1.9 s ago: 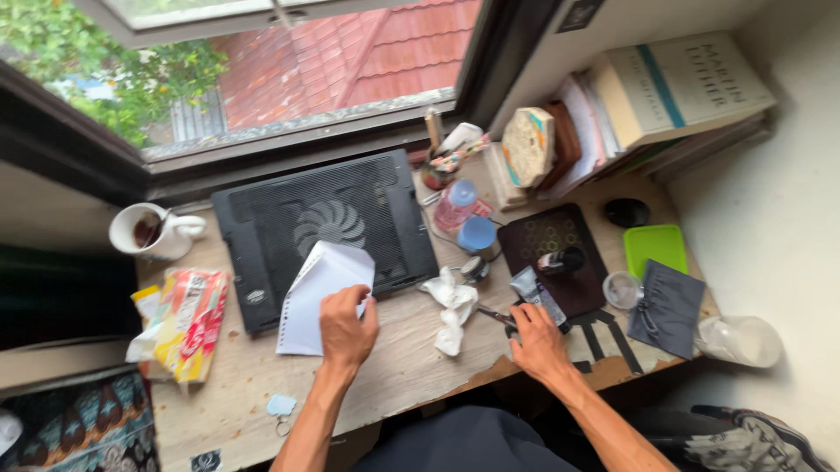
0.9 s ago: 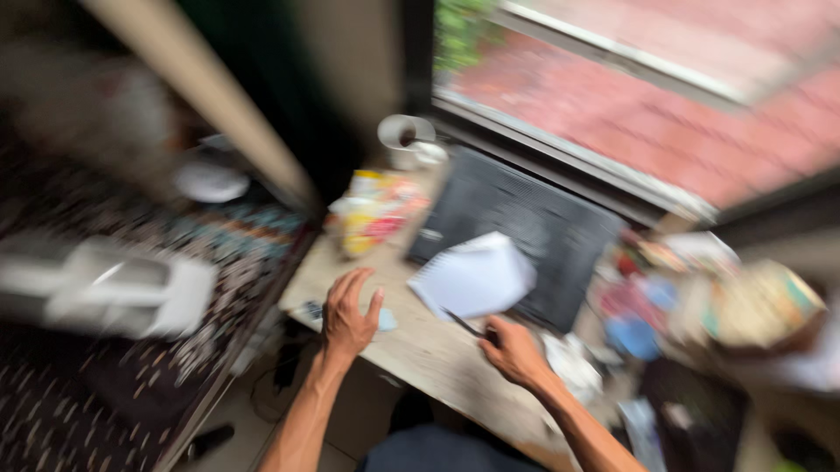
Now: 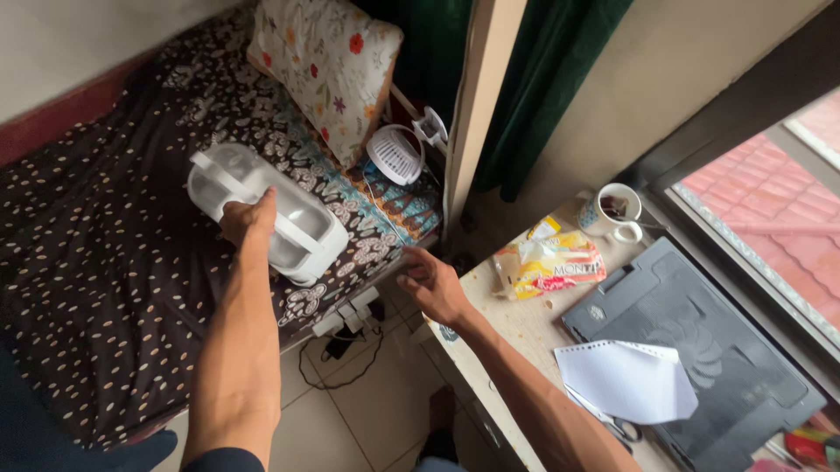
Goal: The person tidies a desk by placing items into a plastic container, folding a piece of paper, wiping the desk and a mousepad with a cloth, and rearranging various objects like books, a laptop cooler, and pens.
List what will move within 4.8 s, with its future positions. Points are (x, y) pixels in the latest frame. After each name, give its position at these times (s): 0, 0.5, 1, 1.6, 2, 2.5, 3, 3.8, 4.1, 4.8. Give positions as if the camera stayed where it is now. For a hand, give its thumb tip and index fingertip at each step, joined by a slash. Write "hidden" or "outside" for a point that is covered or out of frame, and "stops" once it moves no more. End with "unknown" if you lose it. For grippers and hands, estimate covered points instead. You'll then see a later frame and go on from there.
white plastic container with clear lid and handle: (266, 214) (292, 225) (356, 332) outside outside outside outside outside outside outside
left hand: (269, 193)/(249, 211) (296, 219)/(275, 222) (331, 305)/(318, 298) outside/(505, 432) unknown
right hand: (400, 281)/(406, 248) (407, 298)/(406, 267) (431, 296)/(436, 251) outside unknown

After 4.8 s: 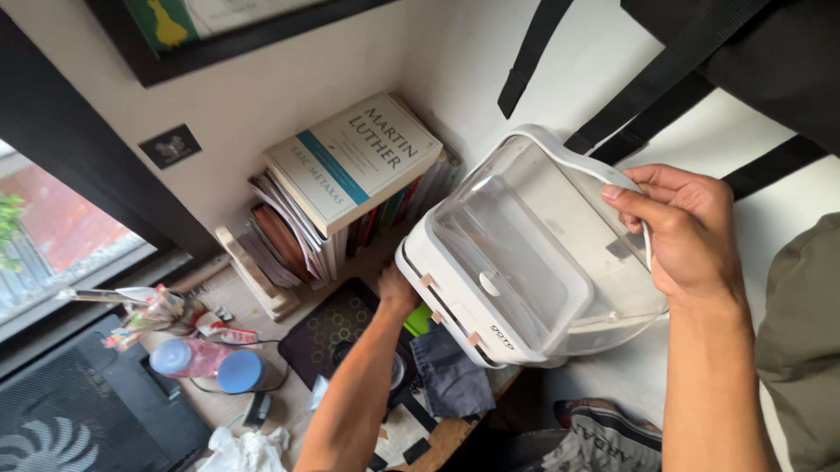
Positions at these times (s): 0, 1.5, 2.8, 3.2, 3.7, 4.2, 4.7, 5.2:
white plastic container with clear lid and handle: (525, 252) (499, 242) (499, 241) (491, 246) (490, 245) (507, 246) stops
pink bottle with pale blue cap: (188, 358) (188, 358) (188, 358) (188, 358) (188, 358) (188, 358) (188, 358) (218, 360)
lime green plastic lid: (417, 319) (391, 306) (390, 346) stops
dark grey cloth pouch: (453, 374) (437, 389) (447, 380) stops
black computer mouse: (386, 273) (368, 321) stops
left hand: (425, 279)/(408, 255) (419, 352)/(381, 290) (462, 280)/(446, 266) (445, 275)/(452, 269) (458, 257)/(462, 269) (268, 383)/(265, 374) outside outside
right hand: (611, 195)/(609, 183) (537, 203)/(543, 194) (522, 205)/(530, 203) (543, 237)/(552, 211) (524, 302)/(560, 241) (374, 406)/(383, 375) outside/(210, 444) (173, 409)/(181, 364)

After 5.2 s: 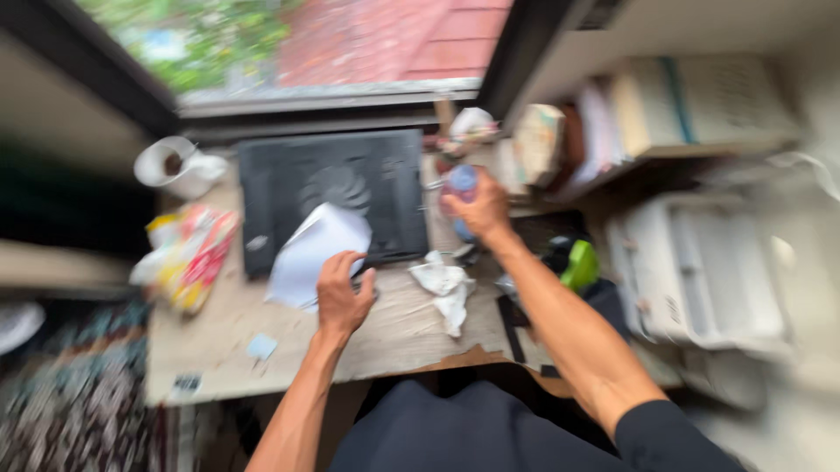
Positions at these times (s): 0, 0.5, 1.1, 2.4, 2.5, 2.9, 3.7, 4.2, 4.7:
pink bottle with pale blue cap: (459, 189) (678, 252) (762, 288) (752, 310) stops
bunch of red and yellow sachets: (188, 256) (188, 256) (188, 256) (188, 256) (193, 244) (182, 240) (724, 240) (760, 241) (753, 241)
left hand: (366, 270)/(358, 255) (575, 258)/(577, 244) (649, 293)/(648, 279) (216, 262)/(138, 245) (213, 275)/(124, 249) (197, 275)/(163, 269) (673, 218)/(728, 193) (730, 223)/(774, 202) (714, 214)/(761, 199)
right hand: (442, 197)/(461, 171) (679, 253)/(734, 236) (758, 281)/outside (633, 299)/(681, 278) (639, 300)/(681, 275) (717, 292)/(739, 273) (700, 289)/(768, 268) (724, 263)/(777, 267) (701, 273)/(748, 274)

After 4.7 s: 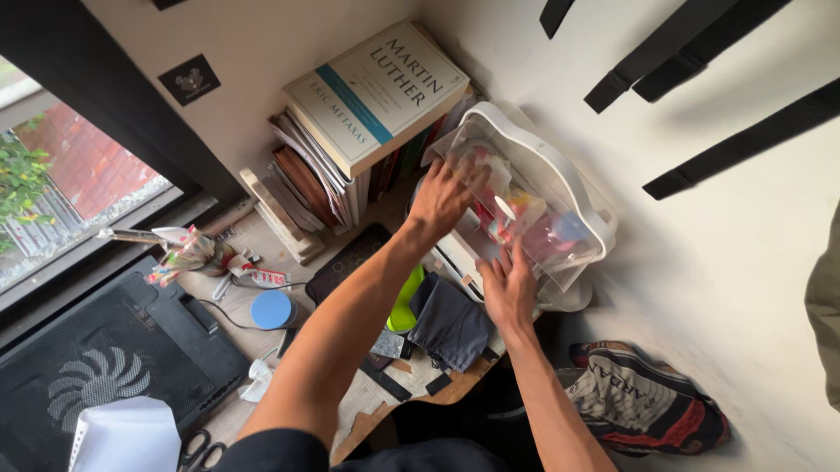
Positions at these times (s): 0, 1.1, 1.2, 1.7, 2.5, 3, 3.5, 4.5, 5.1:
bunch of red and yellow sachets: (505, 203) (492, 196) (489, 190) (497, 193) stops
silvery squeeze tube: (390, 345) (390, 345) (390, 345) (390, 345) (390, 345) (398, 330) (516, 247) (479, 223) (527, 268)
lime green plastic lid: (407, 299) (407, 299) (407, 299) (398, 292) (413, 283) stops
small dark bottle with black cap and printed label: (371, 302) (371, 302) (371, 302) (371, 302) (346, 313) (318, 320) (337, 319) (317, 327) (342, 319)
left hand: (464, 197)/(486, 167) (467, 214)/(469, 182) (453, 215)/(460, 181) (322, 314)/(304, 269) (339, 352)/(314, 314) (321, 345)/(293, 321) (348, 341)/(324, 316) (329, 346)/(303, 321) (356, 340)/(332, 311)
right hand: (479, 261)/(518, 234) (466, 248)/(485, 219) (469, 256)/(480, 222) (364, 344)/(364, 300) (353, 344)/(354, 317) (387, 360)/(392, 333) (483, 277)/(511, 252) (459, 237)/(480, 221) (506, 279)/(523, 276)

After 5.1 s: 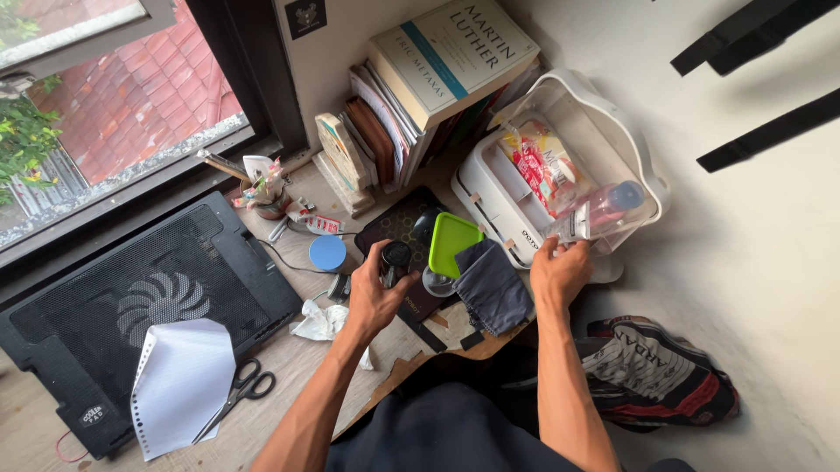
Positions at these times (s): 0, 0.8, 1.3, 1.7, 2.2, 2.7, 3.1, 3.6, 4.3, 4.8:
jar with round blue lid: (328, 253) (328, 253) (327, 249) (351, 238) (550, 186) (522, 163) (520, 148) (540, 163) (571, 181) (571, 175)
dark grey cloth pouch: (493, 287) (476, 290) (491, 282) stops
small dark bottle with black cap and printed label: (394, 261) (373, 283) (360, 293) stops
left hand: (417, 273)/(395, 245) (361, 298)/(357, 254) (349, 269)/(307, 233) (370, 249)/(341, 211) (550, 203)/(550, 156) (531, 180)/(534, 145) (520, 166)/(524, 120) (543, 178)/(547, 141) (577, 199)/(575, 175) (575, 191)/(565, 175)
right hand: (552, 234)/(568, 232) (469, 304)/(480, 292) (459, 299)/(461, 282) (456, 289)/(458, 276) (494, 285)/(495, 275) (507, 297)/(507, 289) (499, 282)/(499, 272) (492, 286)/(491, 278) (500, 293)/(498, 284) (504, 300)/(503, 292)

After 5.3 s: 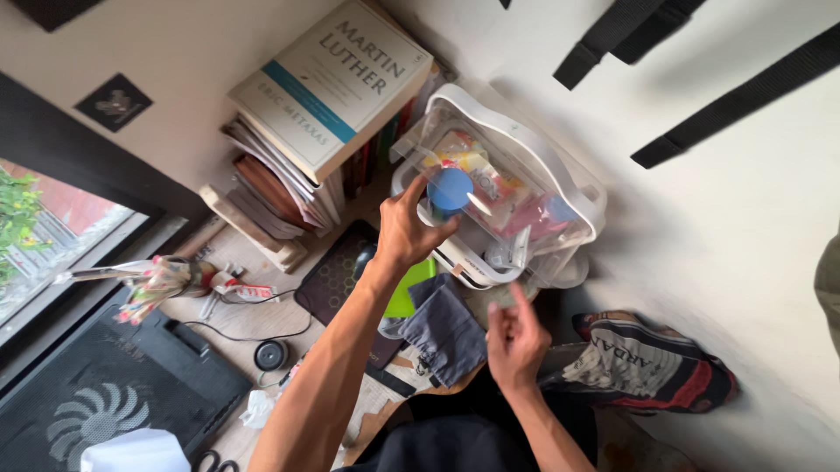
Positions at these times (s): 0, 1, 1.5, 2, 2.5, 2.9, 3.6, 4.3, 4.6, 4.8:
pink bottle with pale blue cap: (545, 215) (545, 215) (545, 215) (524, 206) (480, 241) (481, 351) (492, 345) (488, 327) (473, 298) (484, 267)
silvery squeeze tube: (509, 250) (429, 180) (425, 198) stops
jar with round blue lid: (449, 190) (377, 209) (386, 227) (393, 238) (403, 241) (491, 245) (534, 222) (523, 225) stops
left hand: (457, 218)/(438, 169) (392, 231)/(357, 183) (400, 251)/(370, 205) (408, 262)/(379, 215) (417, 266)/(387, 219) (488, 273)/(480, 216) (538, 239)/(531, 198) (480, 217)/(494, 193) (488, 208)/(493, 198) (468, 219)/(475, 220)
right hand: (493, 306)/(509, 283) (418, 200)/(436, 172) (472, 221)/(513, 179) (500, 213)/(554, 185) (458, 270)/(469, 244) (462, 375)/(478, 368) (475, 368)/(506, 351) (475, 346)/(511, 320) (474, 318)/(492, 286) (472, 289)/(501, 255)

